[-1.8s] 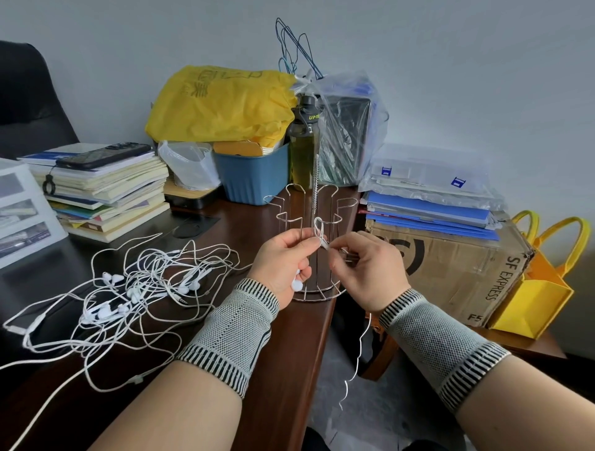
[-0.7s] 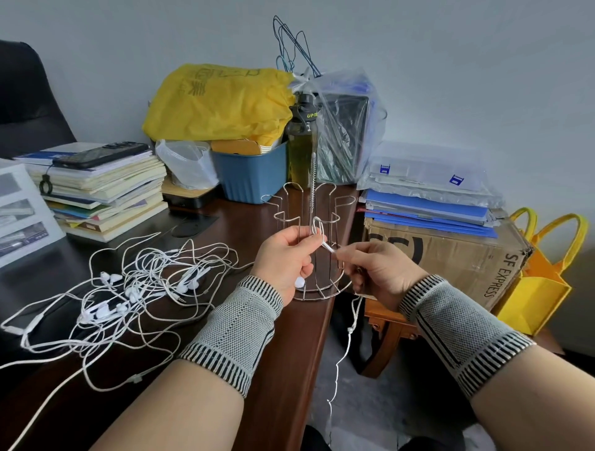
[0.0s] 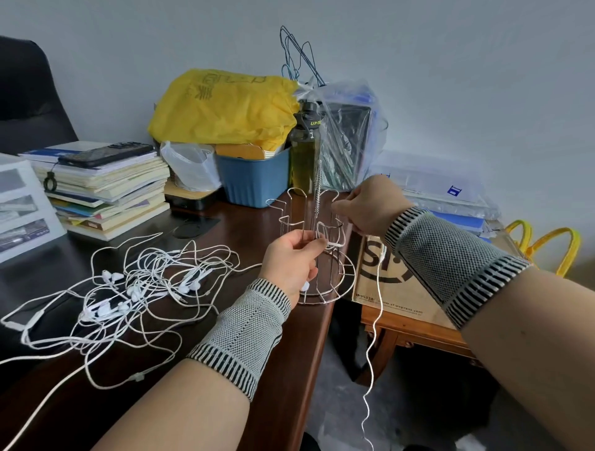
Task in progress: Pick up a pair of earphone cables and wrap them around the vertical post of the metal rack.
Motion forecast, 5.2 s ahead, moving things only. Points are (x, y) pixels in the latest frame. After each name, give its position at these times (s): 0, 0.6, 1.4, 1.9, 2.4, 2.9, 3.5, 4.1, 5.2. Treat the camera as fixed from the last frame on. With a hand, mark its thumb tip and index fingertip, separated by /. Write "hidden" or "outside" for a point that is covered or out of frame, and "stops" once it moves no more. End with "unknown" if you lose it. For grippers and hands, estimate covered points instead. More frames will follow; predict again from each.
white wired earphones: (330, 242) (325, 247) (326, 229) (330, 236) (331, 238) (328, 243) (326, 241) (319, 234) (325, 234)
left hand: (326, 240)/(324, 239) (322, 239)/(317, 241) (317, 243)/(322, 242) (325, 244)/(321, 239) (326, 241)/(320, 241) (326, 239)/(319, 232) (324, 238)/(322, 232) (319, 235)/(320, 234) (320, 240)/(315, 223)
right hand: (331, 200)/(346, 212) (325, 212)/(317, 218) (322, 242)/(316, 240) (333, 198)/(332, 210) (324, 206)/(324, 219) (320, 212)/(317, 221) (322, 212)/(321, 230) (326, 242)/(326, 245) (351, 246)/(332, 212)

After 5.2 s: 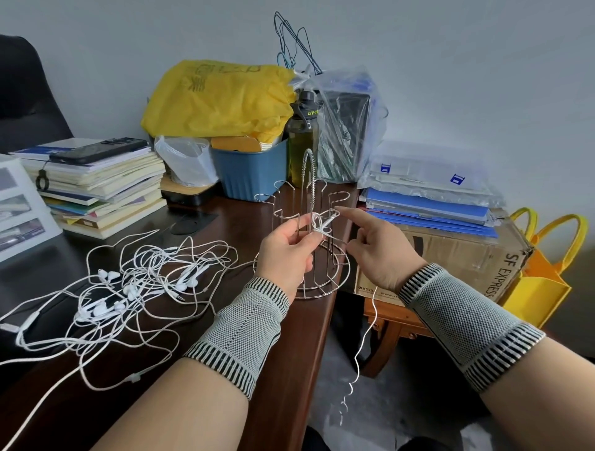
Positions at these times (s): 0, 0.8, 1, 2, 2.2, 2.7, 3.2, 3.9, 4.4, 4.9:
white wired earphones: (324, 226) (322, 227) (320, 226) (318, 229) (319, 231) (314, 224) (321, 224) (320, 223) (318, 224) (311, 238)
left hand: (319, 233)/(314, 215) (316, 227)/(320, 228) (314, 228)/(316, 230) (317, 230)/(310, 231) (316, 230)/(309, 216) (316, 228)/(312, 222) (317, 230)/(313, 219) (315, 227)/(312, 227) (317, 227)/(311, 229) (310, 228)/(307, 229)
right hand: (351, 239)/(331, 203) (346, 243)/(344, 240) (363, 250)/(366, 255) (309, 208)/(306, 216) (314, 207)/(303, 215) (327, 214)/(325, 216) (339, 237)/(346, 248) (360, 221)/(367, 232) (312, 196)/(313, 207) (321, 232)/(323, 231)

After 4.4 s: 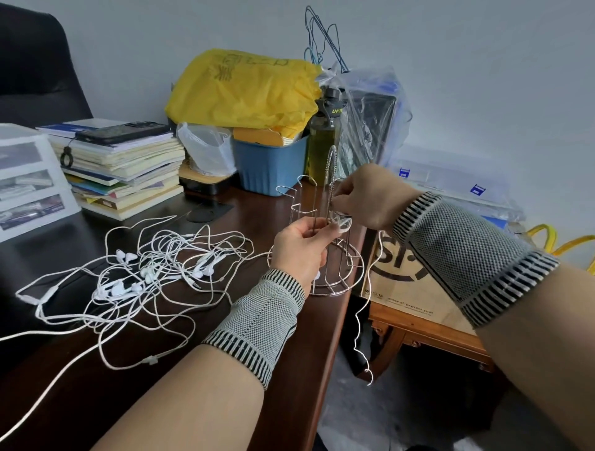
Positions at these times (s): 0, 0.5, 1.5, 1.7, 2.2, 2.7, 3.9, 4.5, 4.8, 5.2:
white wired earphones: (341, 223) (333, 236) (342, 224) (343, 223) (343, 225) (334, 237) (343, 221) (343, 222) stops
right hand: (338, 194)/(337, 206) (344, 232)/(348, 231) (371, 241)/(372, 249) (403, 237)/(406, 245) (339, 195)/(333, 203) (341, 226)/(349, 231) (352, 217)/(355, 224) (354, 222)/(354, 227) (355, 230)/(368, 234) (362, 241)/(366, 247)

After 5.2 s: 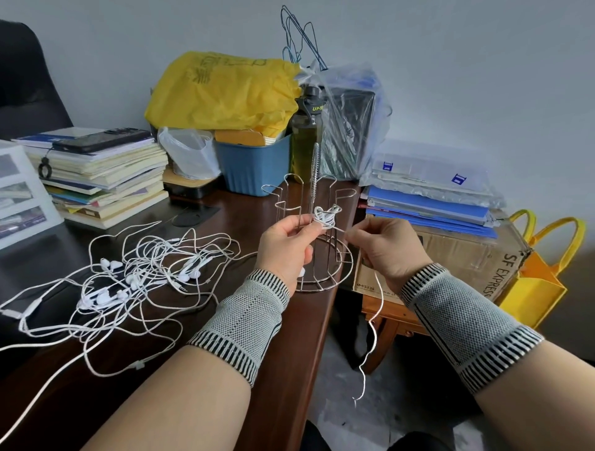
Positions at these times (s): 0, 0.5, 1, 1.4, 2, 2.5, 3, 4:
white wired earphones: (327, 219) (314, 221) (314, 224) (313, 224) (312, 224) (313, 224) (314, 224) (307, 227)
left hand: (321, 224)/(318, 221) (286, 230)/(283, 222) (321, 259)/(326, 252) (315, 262)/(324, 261) (307, 261)/(319, 257) (321, 262)/(318, 269) (305, 243)/(301, 253) (298, 241)/(304, 234)
right hand: (344, 234)/(347, 240) (326, 223)/(322, 222) (322, 223)/(323, 228) (322, 224)/(324, 232) (321, 227)/(322, 234) (320, 227)/(322, 236) (322, 228)/(322, 237) (313, 233)/(318, 244)

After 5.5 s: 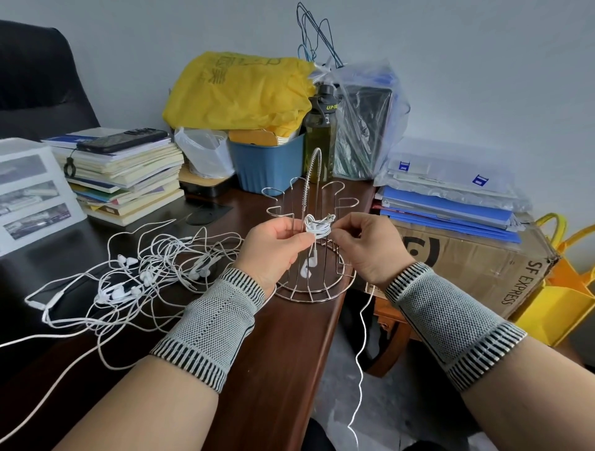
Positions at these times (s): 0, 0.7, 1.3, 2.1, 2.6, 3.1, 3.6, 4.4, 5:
left hand: (310, 236)/(311, 232) (313, 236)/(314, 233) (315, 236)/(317, 220) (314, 233)/(315, 228) (306, 243)/(313, 229) (318, 233)/(313, 230) (321, 233)/(316, 230) (318, 232)/(313, 231) (314, 236)/(319, 228)
right hand: (332, 230)/(329, 236) (340, 188)/(336, 195) (310, 202)/(322, 218) (317, 247)/(316, 254) (338, 241)/(336, 246) (363, 240)/(367, 250) (316, 193)/(321, 205) (316, 214)/(313, 221) (318, 238)/(311, 236)

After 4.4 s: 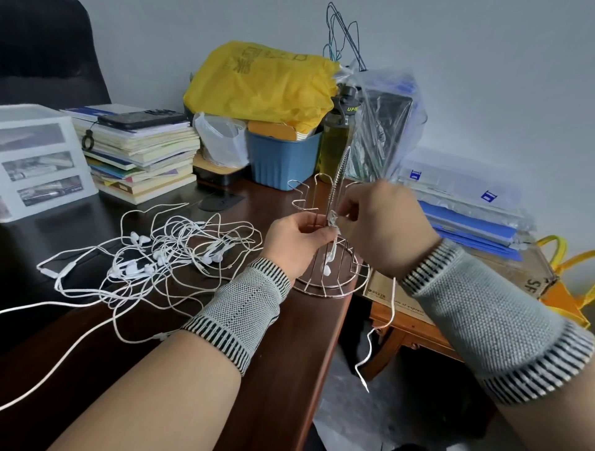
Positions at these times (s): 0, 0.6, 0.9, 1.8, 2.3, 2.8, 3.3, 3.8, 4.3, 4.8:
left hand: (337, 228)/(332, 227) (332, 232)/(338, 224) (328, 238)/(337, 224) (337, 229)/(335, 227) (340, 228)/(340, 219) (338, 226)/(335, 223) (336, 226)/(338, 221) (315, 236)/(321, 222) (355, 273)/(348, 279) (340, 197)/(321, 222)
right hand: (340, 209)/(336, 216) (339, 234)/(331, 231) (344, 257)/(340, 248) (372, 185)/(376, 195) (336, 202)/(341, 216) (342, 202)/(336, 208) (344, 236)/(345, 242) (361, 251)/(345, 240) (341, 245)/(343, 246) (351, 224)/(350, 232)

